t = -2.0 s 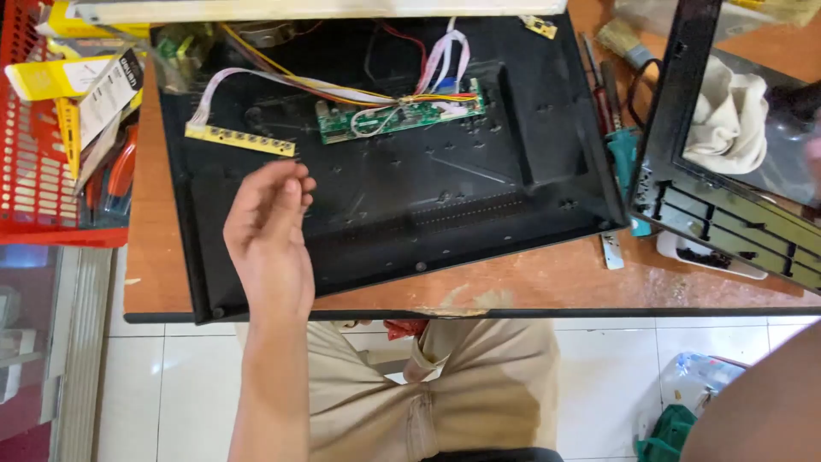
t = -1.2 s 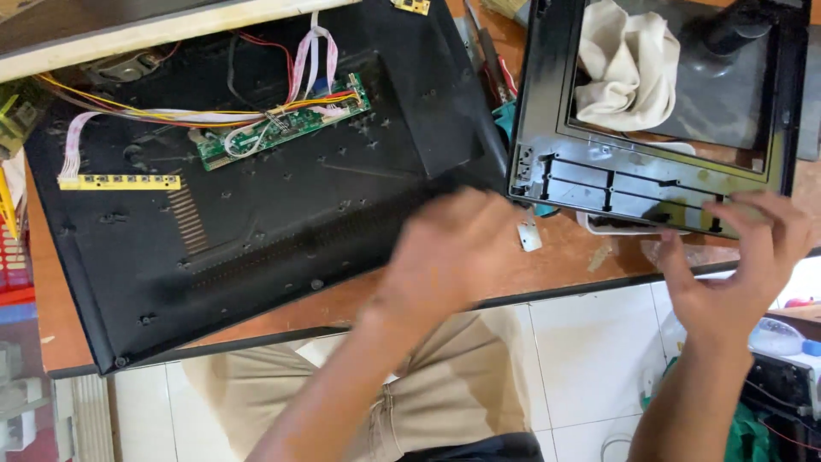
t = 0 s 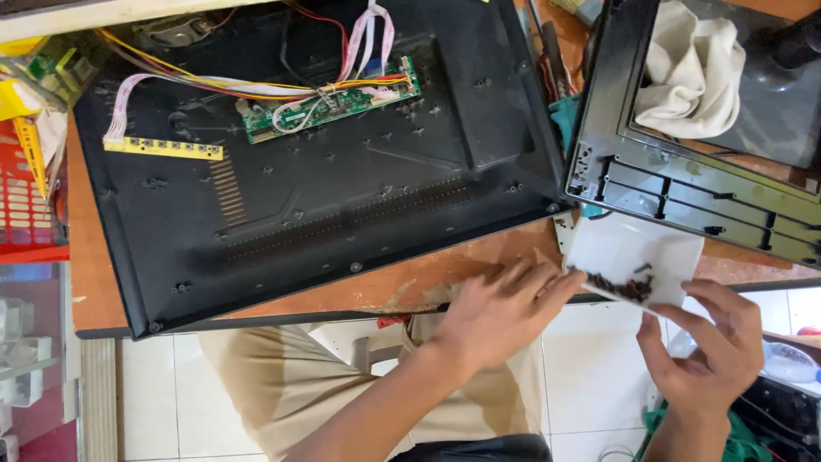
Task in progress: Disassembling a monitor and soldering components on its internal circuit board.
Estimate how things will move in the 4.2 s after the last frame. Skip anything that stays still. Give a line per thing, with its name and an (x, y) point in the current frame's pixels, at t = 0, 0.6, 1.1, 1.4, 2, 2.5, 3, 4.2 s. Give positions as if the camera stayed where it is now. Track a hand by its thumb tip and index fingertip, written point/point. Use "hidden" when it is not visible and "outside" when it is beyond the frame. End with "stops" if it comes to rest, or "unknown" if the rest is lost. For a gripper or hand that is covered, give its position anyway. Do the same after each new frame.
white plastic screw tray: (632, 261) (548, 280) (511, 295) (501, 293) (496, 236) (501, 114) (512, 117) (515, 135)
left hand: (538, 293)/(573, 274) (473, 300)/(477, 305) (449, 304)/(455, 290) (471, 328)/(461, 283) (459, 295)/(444, 247) (465, 188)/(463, 125) (469, 93)/(464, 105) (478, 117)/(477, 125)
right hand: (652, 305)/(655, 304) (575, 335)/(576, 337) (503, 354)/(505, 352) (484, 347)/(482, 351) (479, 302)/(482, 312) (481, 180)/(478, 177) (519, 216)/(513, 218) (528, 218)/(516, 219)

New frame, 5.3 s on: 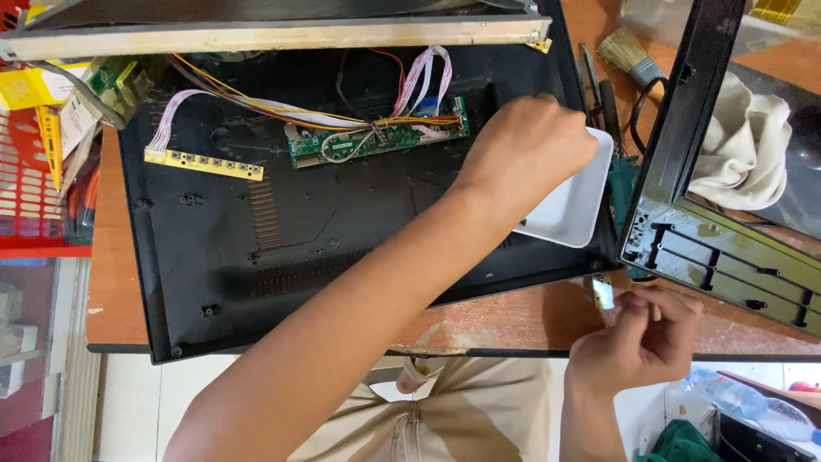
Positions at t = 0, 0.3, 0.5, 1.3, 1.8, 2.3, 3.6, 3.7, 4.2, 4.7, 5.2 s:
black monitor bezel frame: (718, 244) (718, 244) (718, 244) (735, 247) (764, 232) (743, 236) stops
left hand: (530, 151)/(548, 164) (540, 146)/(553, 166) (542, 155)/(555, 172) (546, 153)/(560, 167) (543, 151)/(554, 169) (553, 151)/(560, 167) (549, 157)/(564, 166) (549, 162)/(573, 167) (527, 155)/(540, 155) (402, 166)/(418, 149) (333, 171)/(305, 214)
right hand: (638, 299)/(635, 296) (645, 302)/(650, 294) (645, 302)/(651, 295) (654, 298)/(660, 286) (721, 323)/(735, 332) (696, 324)/(695, 331) (618, 309)/(623, 338) (617, 308)/(622, 336) (614, 307)/(620, 328) (613, 305)/(621, 323) (617, 299)/(623, 317)

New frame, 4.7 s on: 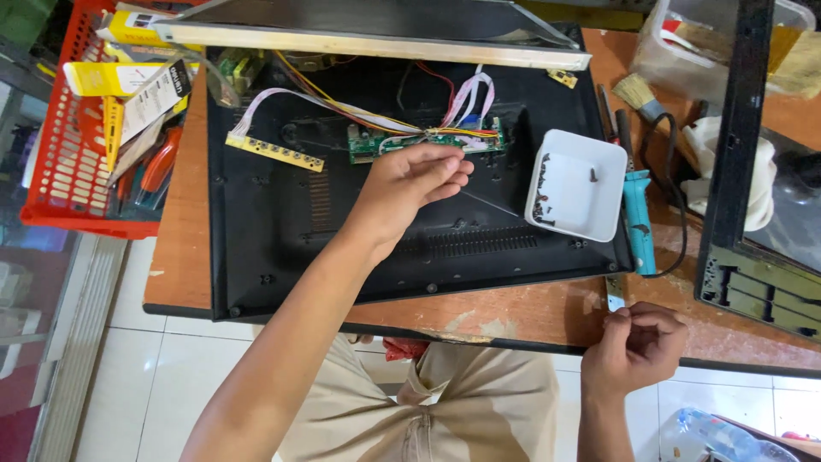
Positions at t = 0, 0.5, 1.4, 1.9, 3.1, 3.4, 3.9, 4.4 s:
white plastic screw tray: (577, 185) (577, 185) (577, 185) (577, 185) (512, 205) (565, 160) (573, 114) (569, 116)
black monitor bezel frame: (744, 237) (744, 237) (744, 237) (733, 133) (706, 62) stops
flag-pattern screwdriver: (611, 128) (611, 128) (611, 128) (611, 128) (611, 128) (611, 128) (611, 128) (622, 158)
left hand: (456, 165)/(467, 154) (394, 165)/(369, 198) (122, 24)/(182, 70) (165, 37)/(198, 93) (340, 199)/(309, 232) stops
right hand: (625, 309)/(633, 324) (629, 305)/(635, 320) (641, 292)/(648, 301) (697, 182)/(698, 168) (556, 200)/(554, 173) (618, 157)/(625, 152) (616, 87)/(625, 66) (629, 137)/(627, 153)

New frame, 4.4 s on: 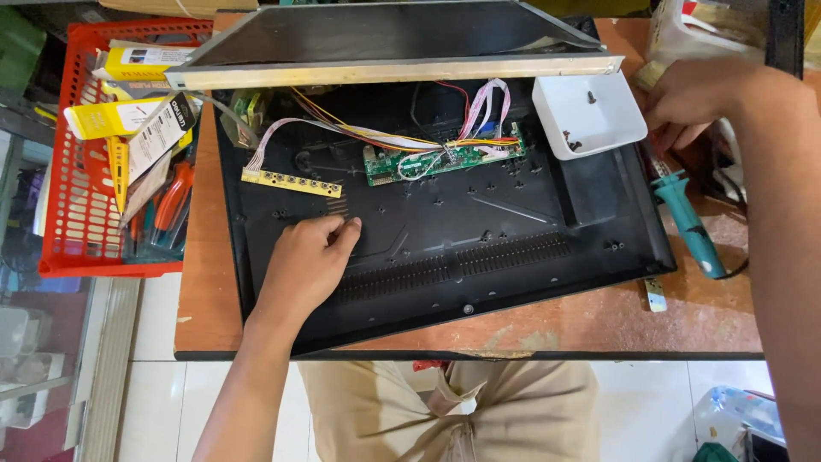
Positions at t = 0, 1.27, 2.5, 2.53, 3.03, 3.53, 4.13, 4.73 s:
black monitor bezel frame: (786, 38) (786, 38) (759, 175) (759, 175) (792, 160) (813, 143) (736, 116) (779, 136)
flag-pattern screwdriver: (654, 157) hidden (790, 254) (782, 253) outside outside (736, 179) (782, 213)
left hand: (357, 223)/(328, 259) (324, 217)/(290, 262) (321, 250)/(290, 293) stops

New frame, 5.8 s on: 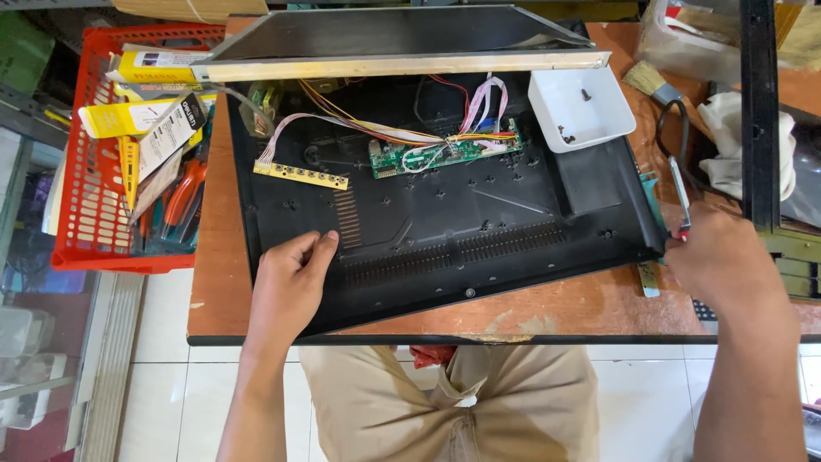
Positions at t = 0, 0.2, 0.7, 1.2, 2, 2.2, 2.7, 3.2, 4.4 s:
turquoise soldering iron: (652, 199) (654, 199) (679, 143) (634, 264) (495, 244) (486, 239) (477, 231) (489, 236) (603, 211)
flag-pattern screwdriver: (688, 234) (689, 229) (732, 187) (765, 327) (593, 356) (592, 324) (607, 292) (568, 276) (568, 276)
left hand: (332, 236)/(302, 274) (333, 235)/(301, 274) (334, 237)/(303, 276) (486, 312)/(483, 304) (416, 217)/(450, 233) (411, 215)/(440, 236) (403, 210)/(434, 230) (411, 214)/(441, 234) (292, 200)/(309, 220)
right hand: (690, 248)/(691, 247) (690, 243)/(680, 243) (688, 195)/(723, 199) (695, 317)/(719, 318) (598, 357)/(582, 350) (595, 336)/(582, 321) (581, 306)/(551, 289) (527, 326)/(528, 324) (613, 205)/(586, 189)

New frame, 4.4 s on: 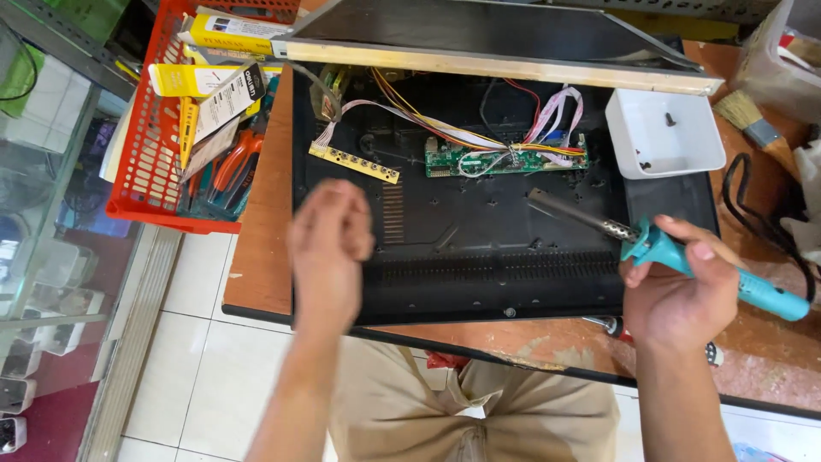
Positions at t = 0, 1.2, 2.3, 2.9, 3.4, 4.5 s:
turquoise soldering iron: (670, 250) (616, 198) (547, 164) (508, 166) (519, 177) (560, 272)
metal-framed LCD panel: (498, 38) (498, 38) (481, 35) (471, 60) (481, 64) (486, 69)
left hand: (352, 192)/(364, 215) (348, 112)/(324, 107) (342, 107)/(317, 99) (280, 92)/(279, 145) (336, 123)/(305, 118) (512, 283)/(498, 256)
right hand: (691, 250)/(662, 227) (631, 183)/(600, 178) (565, 151)/(537, 146) (512, 152)/(493, 150) (522, 161)/(502, 160) (614, 318)/(615, 324)

